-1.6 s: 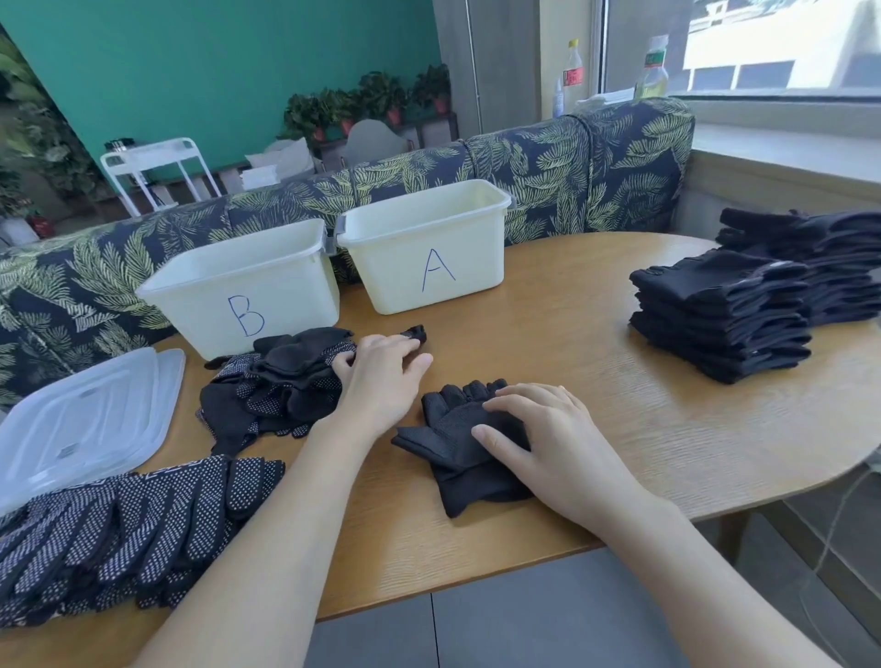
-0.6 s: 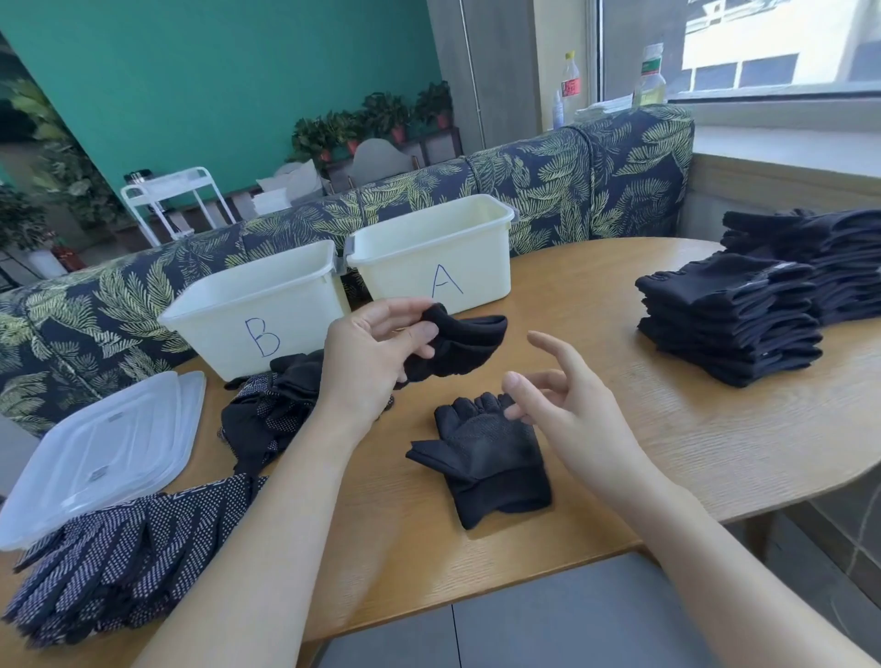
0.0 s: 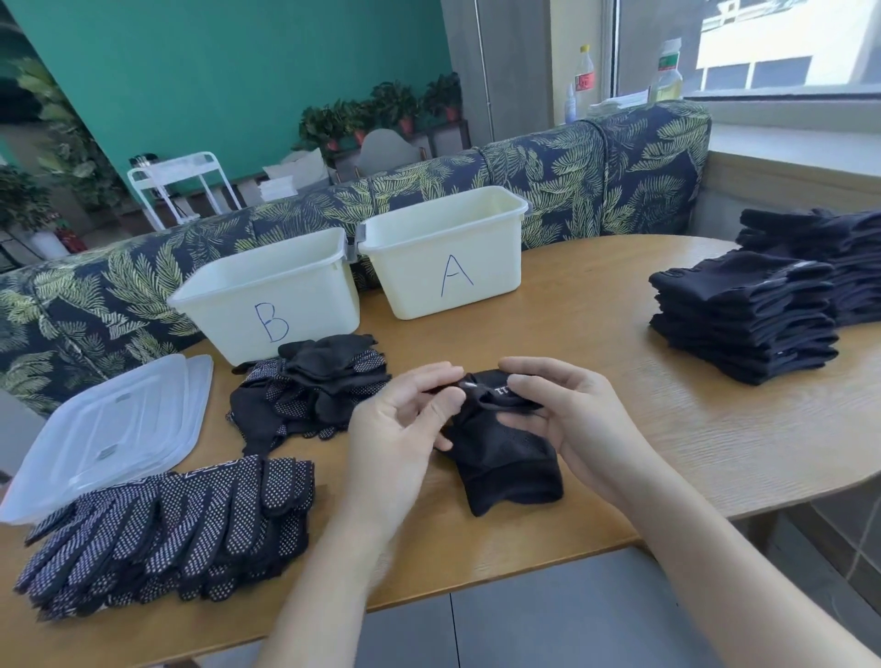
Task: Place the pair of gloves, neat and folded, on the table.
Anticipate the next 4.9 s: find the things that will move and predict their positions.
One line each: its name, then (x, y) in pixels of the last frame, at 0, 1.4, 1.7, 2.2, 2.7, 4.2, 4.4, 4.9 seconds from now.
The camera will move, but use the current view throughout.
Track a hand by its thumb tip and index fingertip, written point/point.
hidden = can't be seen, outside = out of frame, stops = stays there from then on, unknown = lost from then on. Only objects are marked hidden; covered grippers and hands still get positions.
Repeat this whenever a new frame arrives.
black fingerless glove with logo: (487, 395) (499, 414) (507, 431) (498, 430) (514, 447) (544, 445) (543, 420) (593, 383)
black fingerless glove: (504, 461) (504, 461) (504, 461) (495, 502) (523, 550) (547, 553) (552, 527) hidden
left hand: (454, 393)/(461, 373) (486, 414)/(462, 377) (488, 432)/(458, 392) (479, 451)/(472, 421) (497, 512)/(502, 473) (515, 506)/(530, 469) (527, 481)/(529, 432) (583, 385)/(586, 347)
right hand: (511, 383)/(498, 370) (509, 428)/(519, 380) (511, 446)/(519, 401) (518, 464)/(516, 452) (557, 507)/(548, 483) (536, 480)/(547, 398) (545, 463)/(553, 375) (614, 411)/(612, 323)

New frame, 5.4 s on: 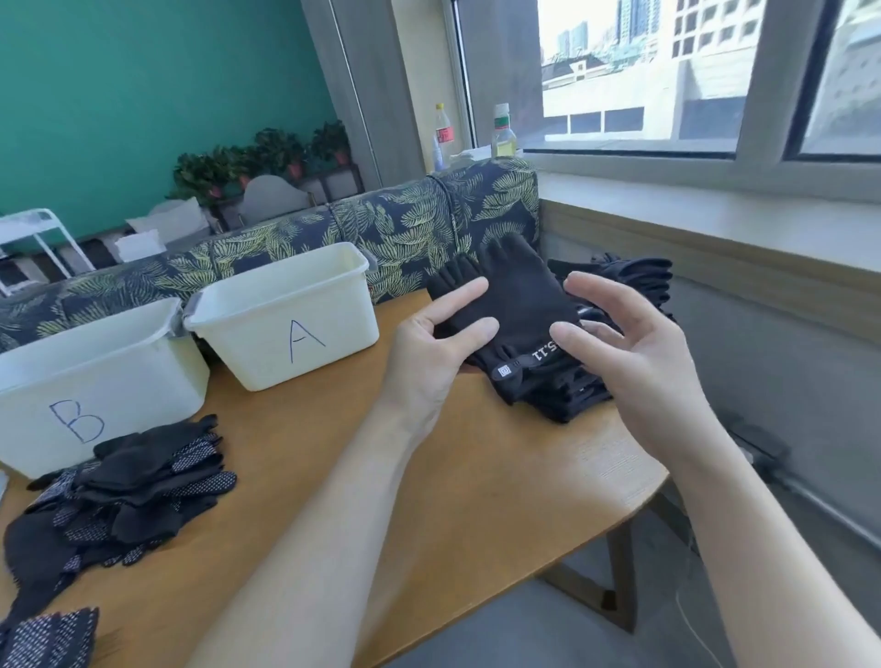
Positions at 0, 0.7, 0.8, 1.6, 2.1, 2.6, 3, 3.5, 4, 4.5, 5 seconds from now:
black fingerless glove with logo: (512, 311) (553, 309) (555, 310) (555, 323) (551, 306) stops
black glove with dotted palm: hidden hidden hidden hidden hidden hidden hidden (67, 533) (72, 533) (71, 547) (153, 570)
left hand: (497, 329)/(489, 284) (552, 292)/(539, 293) (546, 285)/(537, 294) (581, 331)/(584, 328) (543, 281)/(545, 311) (323, 409)/(336, 396) (162, 539)/(188, 521) (111, 559)/(151, 546) (94, 560)/(149, 546) (128, 534)/(123, 499) (198, 538)/(207, 512)
right hand: (559, 329)/(569, 276) (588, 319)/(591, 294) (587, 318)/(589, 296) (612, 327)/(585, 326) (639, 309)/(617, 299) (379, 406)/(371, 430) (229, 522)/(232, 518) (194, 508)/(199, 502) (155, 491)/(160, 480) (228, 485)/(224, 483) (270, 580)/(268, 570)

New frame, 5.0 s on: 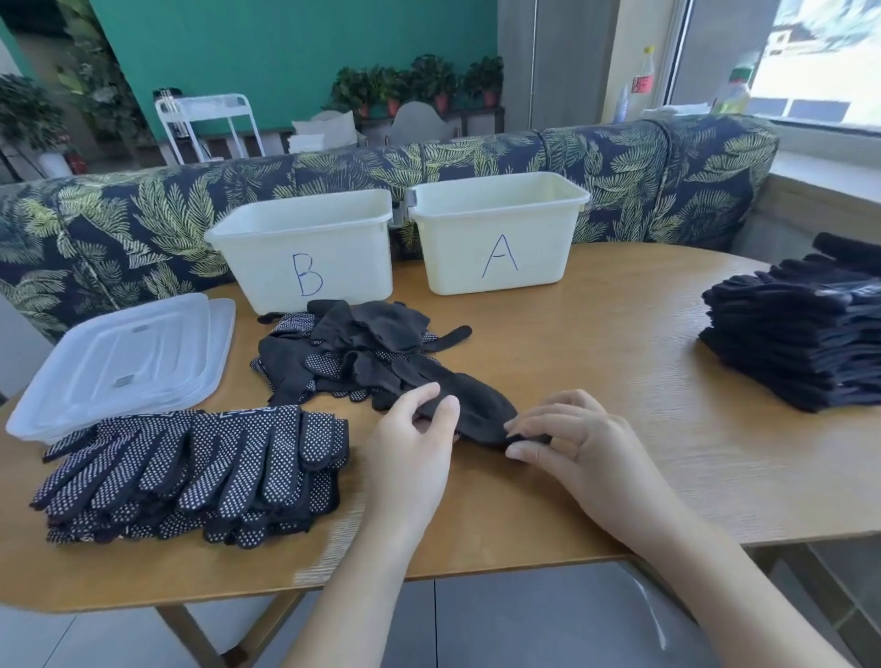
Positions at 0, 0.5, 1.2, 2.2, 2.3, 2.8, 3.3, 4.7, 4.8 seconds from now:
black glove with dotted palm: (465, 402) (517, 442) (524, 470) (528, 468) (528, 470) (524, 470) (512, 472) stops
left hand: (456, 394)/(450, 378) (476, 427)/(487, 385) (512, 456)/(504, 424) (516, 451)/(503, 415) (516, 452)/(503, 416) (505, 442)/(481, 405) (472, 408)/(479, 390) (387, 342)/(387, 321) (355, 326)/(350, 306)
right hand: (511, 452)/(506, 443) (510, 518)/(511, 504) (533, 411)/(537, 410) (538, 409)/(544, 427) (543, 409)/(547, 428) (556, 393)/(555, 396) (489, 402)/(499, 405) (468, 371)/(459, 368) (445, 360)/(437, 358)

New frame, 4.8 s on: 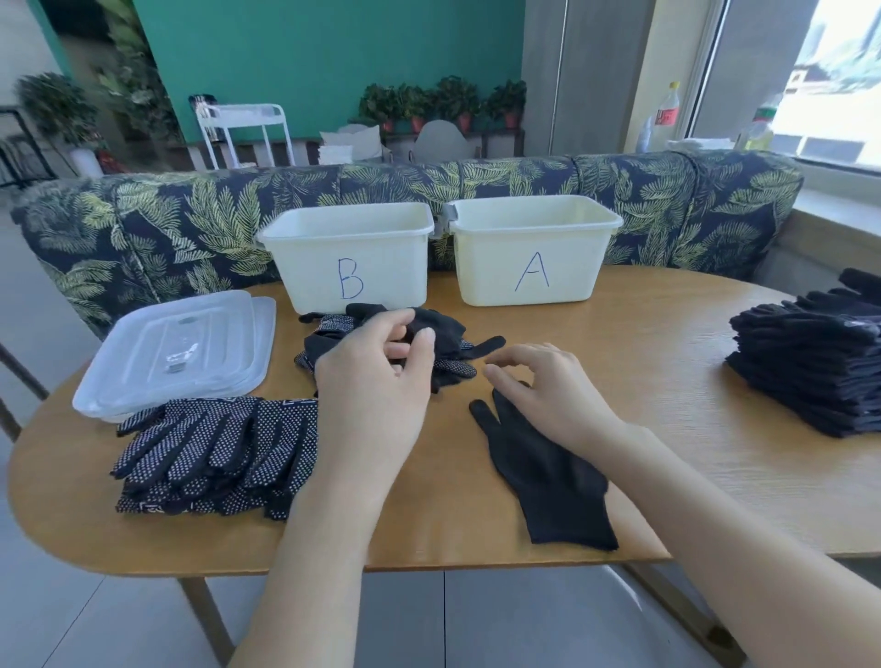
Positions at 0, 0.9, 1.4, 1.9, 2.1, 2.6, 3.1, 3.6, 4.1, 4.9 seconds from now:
black glove with dotted palm: (435, 328) (434, 289) (509, 262) (582, 302) (589, 293) (584, 381) (599, 393) (594, 417) (588, 430) (588, 459)
left hand: (422, 327)/(415, 309) (403, 333)/(394, 315) (490, 352)/(483, 326) (565, 358)/(551, 317) (575, 341)/(560, 297) (521, 332)/(559, 365) (540, 398)/(546, 369) (552, 417)/(528, 357) (527, 413)/(525, 370) (525, 438)/(526, 381)
right hand: (491, 365)/(482, 364) (470, 266)/(473, 277) (551, 232)/(544, 257) (588, 279)/(581, 287) (592, 269)/(592, 270) (572, 374)/(560, 367) (599, 380)/(589, 367) (570, 426)/(572, 374) (569, 451)/(568, 389) (568, 477)/(573, 408)

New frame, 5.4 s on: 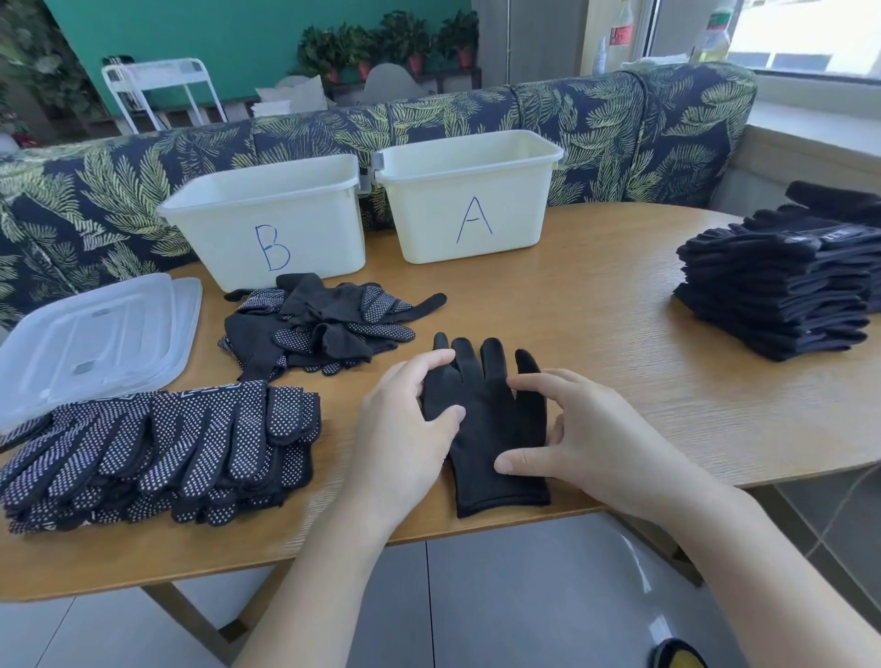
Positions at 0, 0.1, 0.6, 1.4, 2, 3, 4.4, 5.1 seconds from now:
black glove with dotted palm: (487, 424) (488, 424) (486, 424) (475, 425) (478, 424) (489, 430) (502, 406) (498, 412)
left hand: (457, 404)/(452, 344) (456, 404)/(452, 348) (441, 387)/(437, 351) (442, 387)/(423, 358) (435, 355)/(448, 352) (462, 413)/(485, 394) (478, 407)/(461, 362) (465, 412)/(475, 388)
right hand: (494, 466)/(500, 374) (496, 452)/(510, 371) (518, 420)/(525, 375) (485, 461)/(478, 419) (480, 460)/(479, 422) (505, 482)/(499, 443) (518, 381)/(522, 378) (507, 386)/(517, 367)

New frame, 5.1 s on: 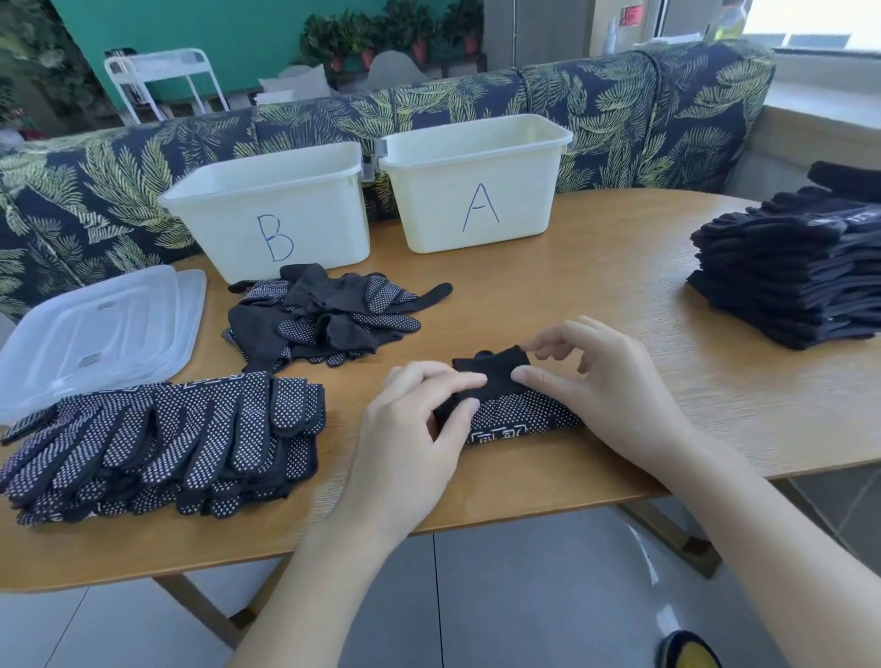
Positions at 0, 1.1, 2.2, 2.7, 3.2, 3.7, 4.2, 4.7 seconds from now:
black glove with dotted palm: (507, 402) (468, 405) outside outside (11, 446) (16, 438) stops
left hand: (472, 402)/(482, 379) (437, 372)/(442, 360) outside (13, 421)/(12, 396) (43, 423)/(64, 411) (48, 371)/(65, 358) (368, 351)/(370, 325) (238, 282)/(250, 272)
right hand: (516, 376)/(525, 356) (527, 381)/(507, 330) (32, 392)/(58, 335) (58, 420)/(83, 370) (75, 429)/(136, 397) (141, 362)/(169, 349) (420, 370)/(429, 369) (298, 305)/(306, 289)

